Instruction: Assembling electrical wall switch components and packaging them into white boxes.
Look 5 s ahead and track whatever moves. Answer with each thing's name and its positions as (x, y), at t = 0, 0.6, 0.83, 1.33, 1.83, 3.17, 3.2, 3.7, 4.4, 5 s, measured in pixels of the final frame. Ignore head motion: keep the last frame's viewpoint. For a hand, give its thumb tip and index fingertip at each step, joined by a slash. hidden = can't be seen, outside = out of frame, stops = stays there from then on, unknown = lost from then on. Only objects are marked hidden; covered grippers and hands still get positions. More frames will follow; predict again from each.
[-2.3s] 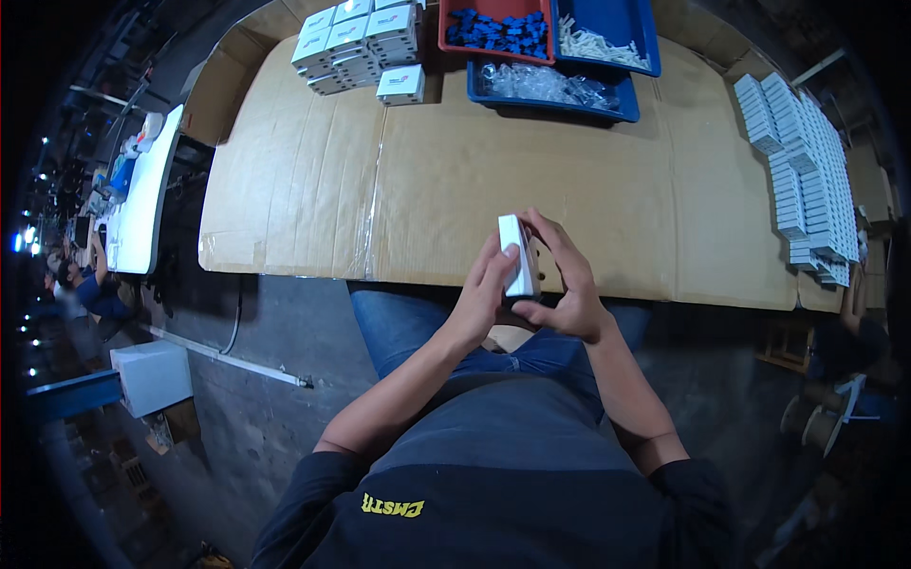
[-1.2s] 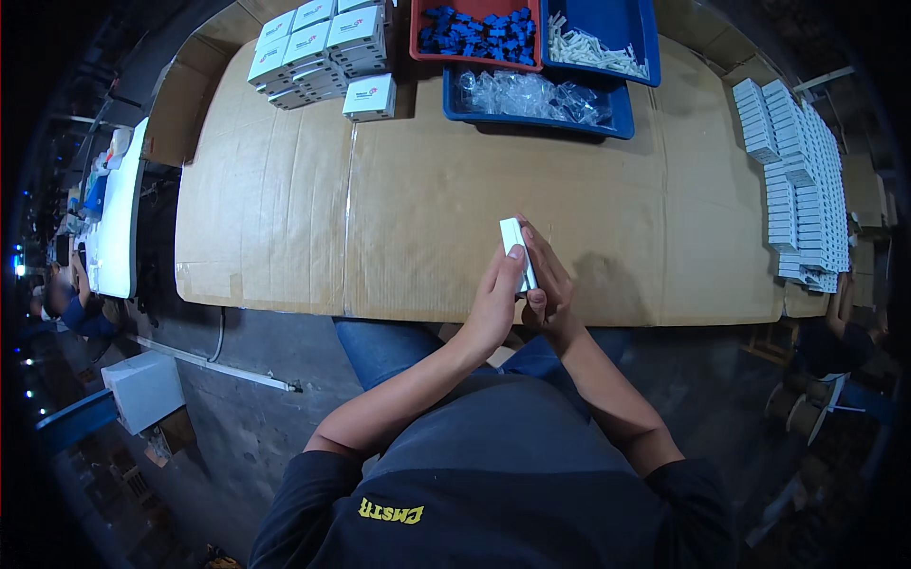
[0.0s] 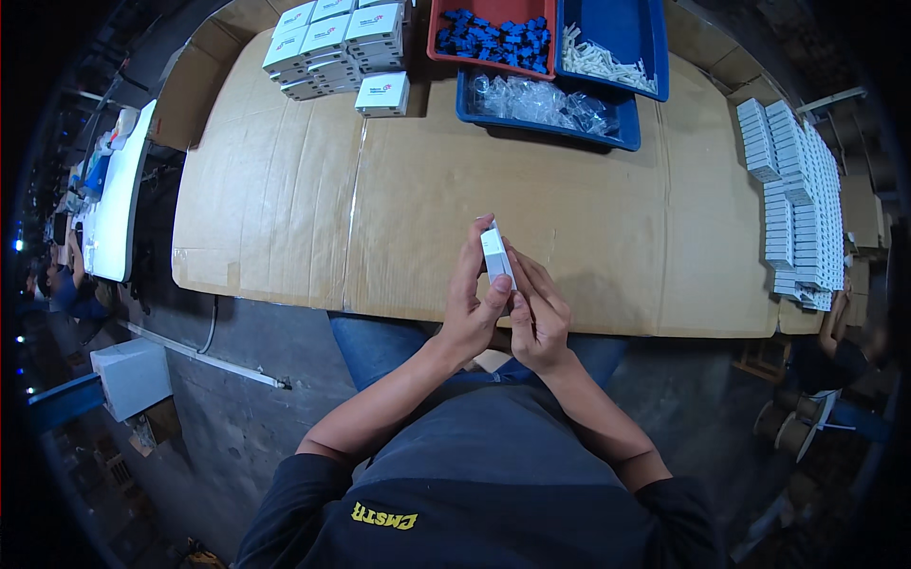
white wall switch with cover plate: (495, 257) (498, 255) (507, 266) (499, 272) (494, 274) (505, 282) (507, 284) (508, 286) (492, 248) (483, 248)
left hand: (503, 279)/(485, 224) (510, 283)/(481, 221) (523, 307)/(489, 222) (520, 338)/(489, 224) (497, 306)/(489, 233) (461, 251)/(508, 239) (467, 253)/(516, 249) (483, 259)/(525, 272) (480, 239)/(494, 226) (477, 241)/(502, 253)
right hand: (512, 291)/(508, 254) (532, 282)/(516, 248) (518, 262)/(506, 249) (502, 265)/(496, 247) (500, 281)/(496, 251) (486, 328)/(512, 250) (486, 333)/(511, 250) (501, 334)/(518, 247) (516, 278)/(510, 233) (501, 275)/(501, 242)

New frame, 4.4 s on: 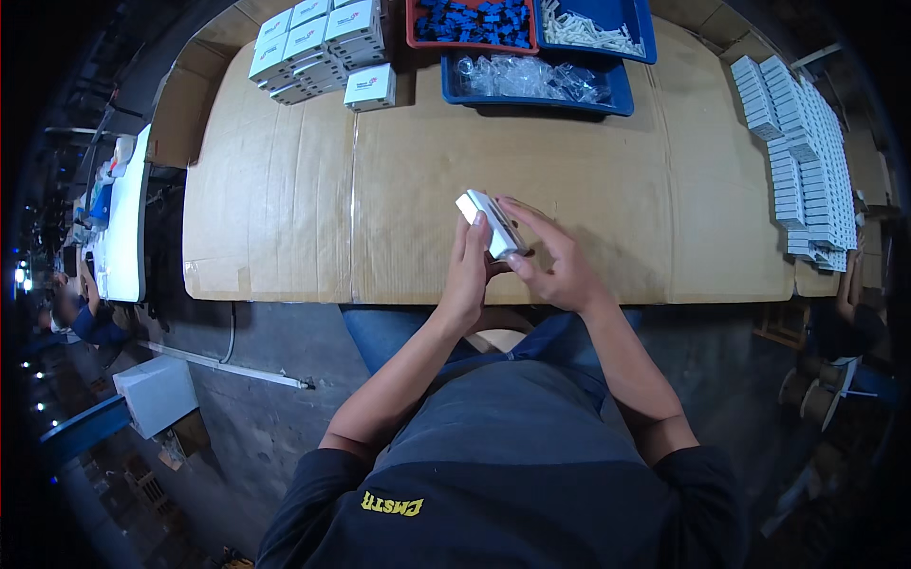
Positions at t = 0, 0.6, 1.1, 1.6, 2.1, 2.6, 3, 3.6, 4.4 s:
white wall switch with cover plate: (491, 225) (483, 226) (486, 231) (480, 231) (515, 225) (504, 249) (506, 250) (495, 236) (506, 242)
left hand: (477, 217)/(493, 203) (476, 219)/(503, 230) (477, 224)/(501, 228) (481, 228)/(482, 208) (500, 253)/(493, 201) (491, 233)/(526, 240) (496, 237)/(516, 230) (500, 250)/(481, 206) (527, 281)/(486, 200)
right hand: (516, 252)/(507, 208) (503, 251)/(500, 218) (508, 253)/(503, 222) (513, 257)/(502, 225) (514, 259)/(520, 197) (506, 287)/(508, 221) (515, 283)/(512, 219) (507, 269)/(505, 228) (518, 234)/(505, 222)

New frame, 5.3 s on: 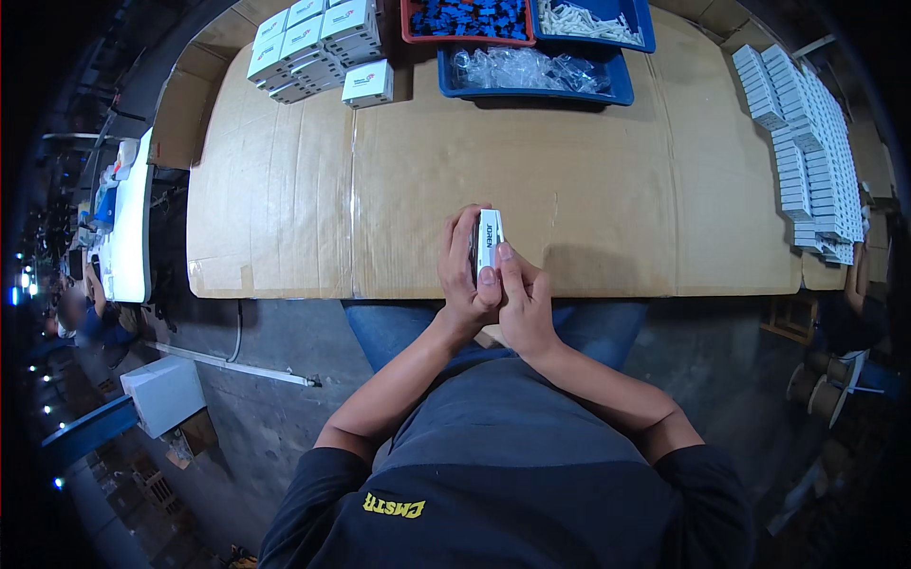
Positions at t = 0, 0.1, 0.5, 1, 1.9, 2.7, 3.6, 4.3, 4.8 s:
white wall switch with cover plate: (488, 242) (488, 242) (483, 233) (541, 224) (534, 201) (512, 197) (521, 182) (514, 227) (489, 212)
left hand: (497, 266)/(479, 208) (497, 267)/(479, 208) (491, 259)/(473, 198) (514, 202)/(536, 194) (532, 198)/(536, 182) (503, 189)/(530, 204) (510, 201)/(503, 161) (501, 220)/(537, 224) (486, 217)/(487, 183)
right hand: (506, 248)/(480, 262) (505, 251)/(484, 241) (508, 241)/(493, 218) (533, 267)/(560, 199) (566, 219)/(559, 176) (534, 223)/(531, 188) (524, 208)/(530, 148) (518, 276)/(515, 194) (493, 258)/(505, 201)

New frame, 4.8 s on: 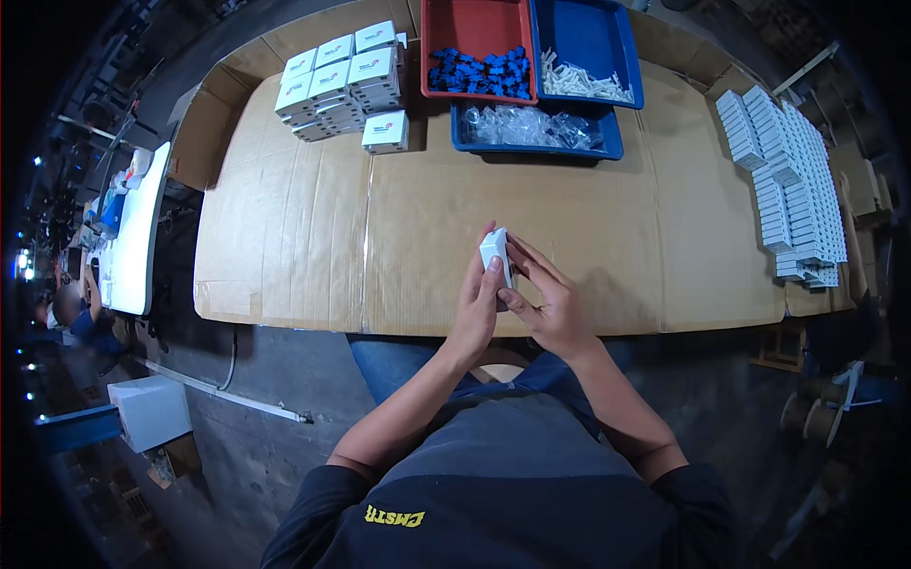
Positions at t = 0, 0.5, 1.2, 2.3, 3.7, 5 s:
white wall switch with cover plate: (495, 256) (506, 267) (518, 259) (505, 256) (501, 246) (519, 243)
left hand: (493, 260)/(493, 231) (506, 282)/(491, 233) (532, 293)/(510, 220) (482, 244)/(511, 228) (504, 252)/(496, 225) (519, 277)/(498, 217)
right hand: (499, 296)/(510, 246) (517, 297)/(518, 255) (517, 260)/(519, 240) (499, 308)/(523, 239) (520, 282)/(514, 234) (523, 272)/(529, 213)

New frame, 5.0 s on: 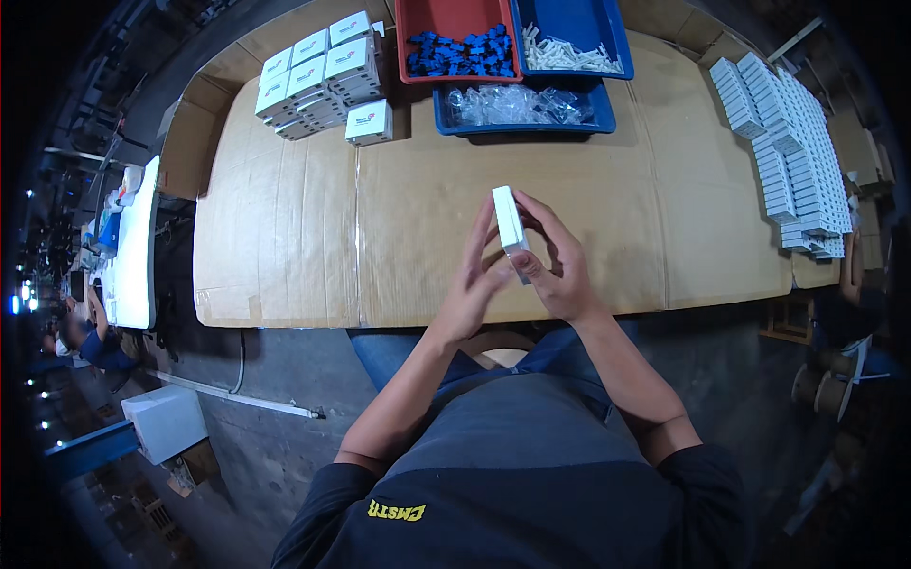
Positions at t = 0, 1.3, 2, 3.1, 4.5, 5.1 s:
white wall switch with cover plate: (510, 226) (492, 252) (493, 250) (492, 270) (505, 232) (480, 235)
left hand: (512, 262)/(488, 201) (489, 254)/(487, 221) (506, 286)/(465, 209) (503, 298)/(476, 231) (507, 253)/(482, 209) (479, 236)/(490, 224)
right hand: (514, 257)/(518, 195) (502, 277)/(500, 236) (523, 238)/(501, 232) (507, 265)/(482, 260) (540, 239)/(512, 202) (505, 262)/(498, 230)

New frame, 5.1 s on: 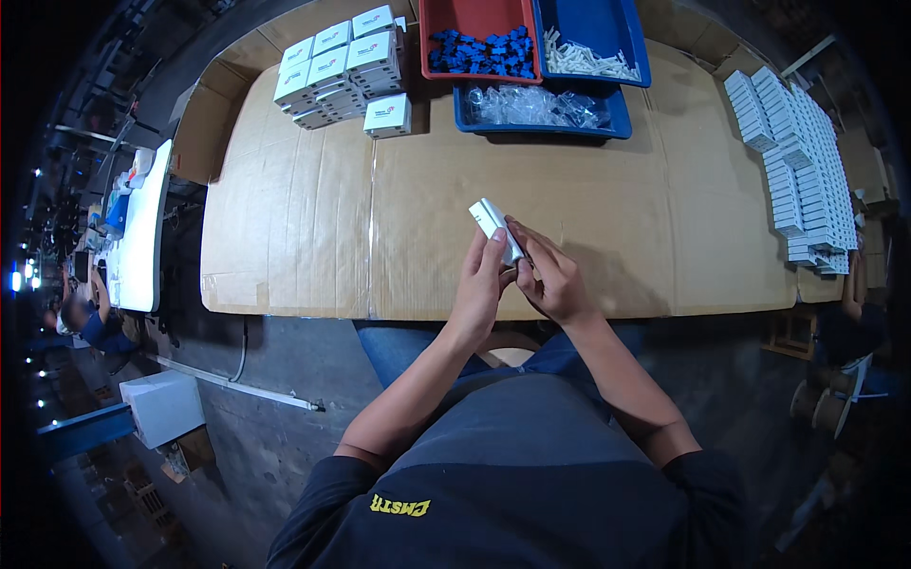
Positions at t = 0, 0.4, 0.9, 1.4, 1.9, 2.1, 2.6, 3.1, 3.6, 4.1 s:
white wall switch with cover plate: (495, 232) (493, 235) (501, 225) (500, 234) (498, 239) (497, 241) (495, 236) (493, 236) (494, 244) (482, 257)
left hand: (495, 233)/(505, 221) (491, 233)/(507, 233) (519, 259)/(476, 197) (498, 241)/(489, 206) (504, 242)/(498, 209) (500, 244)/(494, 211) (463, 213)/(502, 223) (477, 224)/(497, 219) (512, 283)/(478, 203) (478, 278)/(471, 220)
right hand: (519, 260)/(514, 228) (520, 255)/(515, 228) (537, 238)/(525, 206) (511, 260)/(512, 217) (515, 264)/(507, 235) (516, 264)/(505, 234) (535, 227)/(516, 222) (540, 222)/(525, 221) (493, 252)/(491, 225) (490, 265)/(478, 247)

